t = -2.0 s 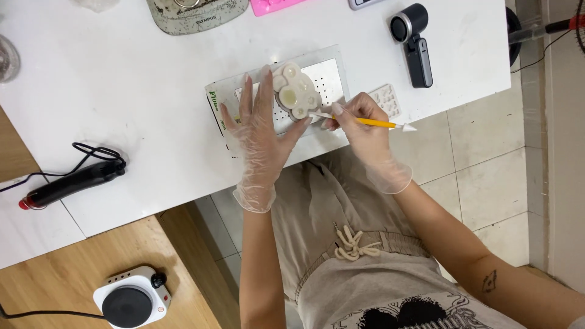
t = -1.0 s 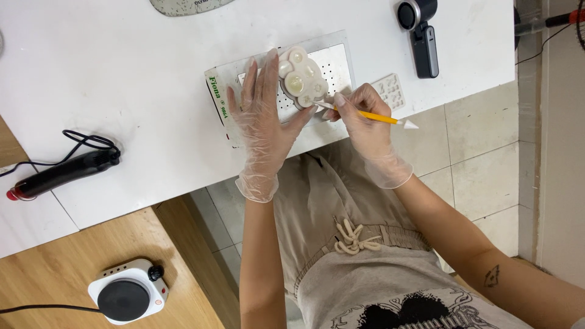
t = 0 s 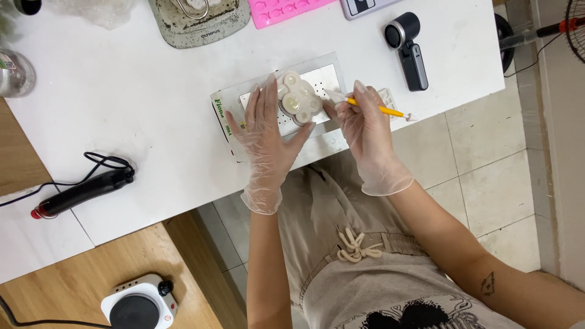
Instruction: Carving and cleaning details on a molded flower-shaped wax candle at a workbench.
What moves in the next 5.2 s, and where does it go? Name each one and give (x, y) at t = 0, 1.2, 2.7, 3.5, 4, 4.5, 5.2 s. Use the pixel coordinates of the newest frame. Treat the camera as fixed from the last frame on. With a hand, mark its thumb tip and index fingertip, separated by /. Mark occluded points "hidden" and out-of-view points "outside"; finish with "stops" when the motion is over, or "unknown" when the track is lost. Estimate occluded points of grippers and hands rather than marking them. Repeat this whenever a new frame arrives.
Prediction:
yellow sculpting tool with white tips: (370, 107) (355, 58) (363, 80) (363, 82) (371, 78) (368, 90) (362, 89)
white flower-shaped wax candle: (298, 97) (287, 90) (290, 88) (290, 89) (290, 87) (290, 92) (290, 97)
left hand: (315, 123)/(273, 81) (311, 136)/(260, 106) (304, 105)/(276, 63) (304, 104)/(276, 64) (307, 107)/(278, 63) (306, 107)/(272, 77) (310, 107)/(271, 82)
right hand: (359, 86)/(356, 94) (335, 42)/(332, 53) (330, 76)/(341, 80) (329, 79)/(341, 83) (337, 71)/(347, 80) (342, 74)/(350, 87) (334, 76)/(343, 89)

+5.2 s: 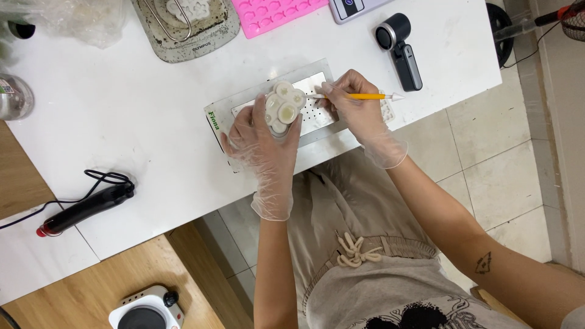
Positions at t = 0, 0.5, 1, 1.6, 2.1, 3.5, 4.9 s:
yellow sculpting tool with white tips: (355, 96) (355, 97) (356, 98) (354, 97) (354, 95) (357, 91) outside
left hand: (304, 115)/(263, 95) (303, 115)/(264, 95) (303, 115)/(264, 94) (303, 114)/(263, 94) (303, 114)/(264, 94) (303, 114)/(263, 92) (154, 5)/outside
right hand: (326, 85)/(336, 97) (325, 87)/(335, 99) (323, 87)/(334, 99) (328, 84)/(337, 96) (325, 85)/(337, 97) (319, 84)/(332, 95) outside

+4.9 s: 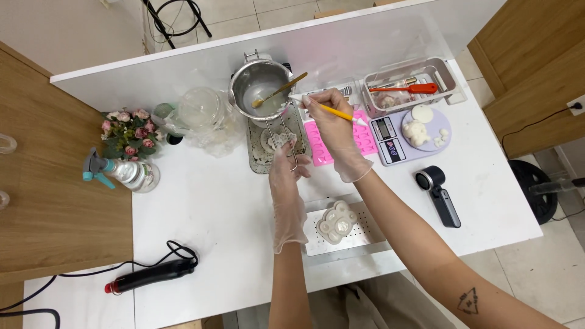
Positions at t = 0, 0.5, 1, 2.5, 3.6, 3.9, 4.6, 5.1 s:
yellow sculpting tool with white tips: (329, 110) (320, 116) (327, 117) (395, 209) (398, 209) (400, 209) (396, 219) (394, 219)
left hand: (276, 148)/(291, 138) (273, 150)/(292, 140) (274, 149)/(293, 138) (347, 233)/(321, 210) (345, 233)/(320, 211) (346, 233)/(320, 212) (351, 231)/(323, 220) (351, 230)/(323, 219)
right hand: (303, 97)/(311, 100) (295, 104)/(305, 106) (301, 106)/(310, 108) (367, 199)/(373, 210) (368, 203)/(378, 210) (372, 202)/(380, 210) (373, 205)/(377, 216) (370, 207)/(376, 218)

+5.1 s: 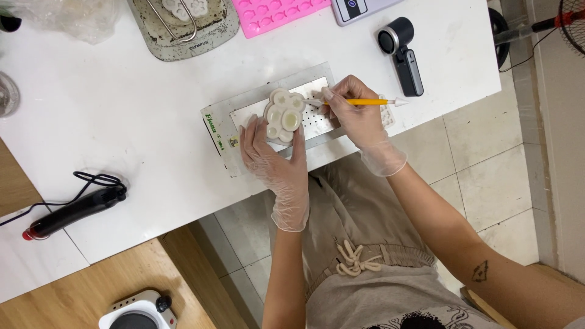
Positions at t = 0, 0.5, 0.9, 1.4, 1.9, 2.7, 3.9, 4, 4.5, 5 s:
yellow sculpting tool with white tips: (356, 102) (356, 101) (357, 101) (357, 94) (357, 94) (355, 92) outside outside outside (368, 106)
left hand: (303, 124)/(264, 118) (302, 123)/(264, 118) (301, 123)/(266, 119) (303, 125)/(266, 119) (304, 125)/(266, 119) (305, 125)/(266, 117) (192, 39)/(176, 9) (183, 38)/(177, 12) (176, 26)/(176, 7) (304, 143)/(250, 117)
right hand: (324, 90)/(332, 104) (324, 90)/(332, 103) (325, 91)/(333, 105) (322, 82)/(331, 95) (321, 85)/(331, 98) (321, 83)/(329, 96) outside outside outside (341, 95)/(347, 96)

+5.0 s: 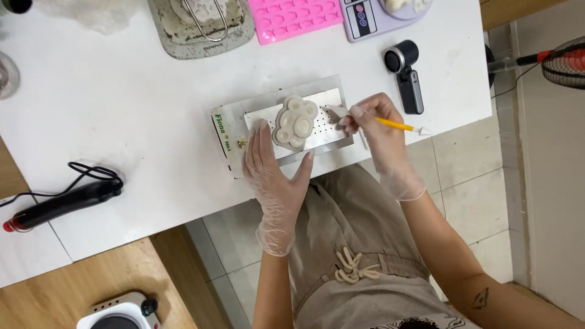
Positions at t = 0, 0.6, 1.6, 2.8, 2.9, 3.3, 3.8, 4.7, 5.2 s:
yellow sculpting tool with white tips: (378, 121) (364, 140) (363, 86) (355, 66) (358, 63) (361, 52) outside outside (377, 101)
left hand: (314, 151)/(266, 122) (310, 144)/(274, 123) (300, 148)/(281, 114) (300, 150)/(281, 115) (300, 151)/(282, 115) (302, 147)/(281, 109) (210, 56)/(185, 32) (237, 73)/(211, 44) (318, 147)/(269, 117)
right hand: (354, 108)/(358, 110) (336, 124)/(341, 128) (346, 85)/(338, 91) (337, 77)/(330, 96) (338, 75)/(331, 94) (342, 52)/(328, 68) outside outside (356, 93)/(348, 97)

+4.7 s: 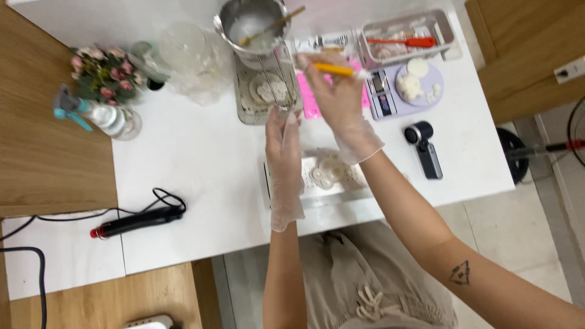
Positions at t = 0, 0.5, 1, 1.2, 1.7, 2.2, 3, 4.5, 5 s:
yellow sculpting tool with white tips: (327, 68) (390, 153) (393, 167) (393, 171) (395, 167) (389, 172) (383, 170) (381, 176) (380, 179)
white flower-shaped wax candle: (328, 172) (328, 172) (333, 166) (335, 167) (338, 168) (341, 174) (342, 177) stops
left hand: (293, 121)/(278, 107) (344, 187)/(307, 159) (341, 182)/(317, 164) (345, 183)/(320, 170) (349, 190)/(322, 175) (349, 190)/(317, 178) (349, 191)/(323, 180) stops
right hand: (301, 64)/(301, 58) (374, 146)/(368, 150) (376, 160)/(378, 166) (375, 164)/(378, 169) (379, 160)/(382, 164) (371, 168)/(374, 169) (362, 167)/(366, 167) (360, 173)/(363, 174) (361, 175)/(364, 176)

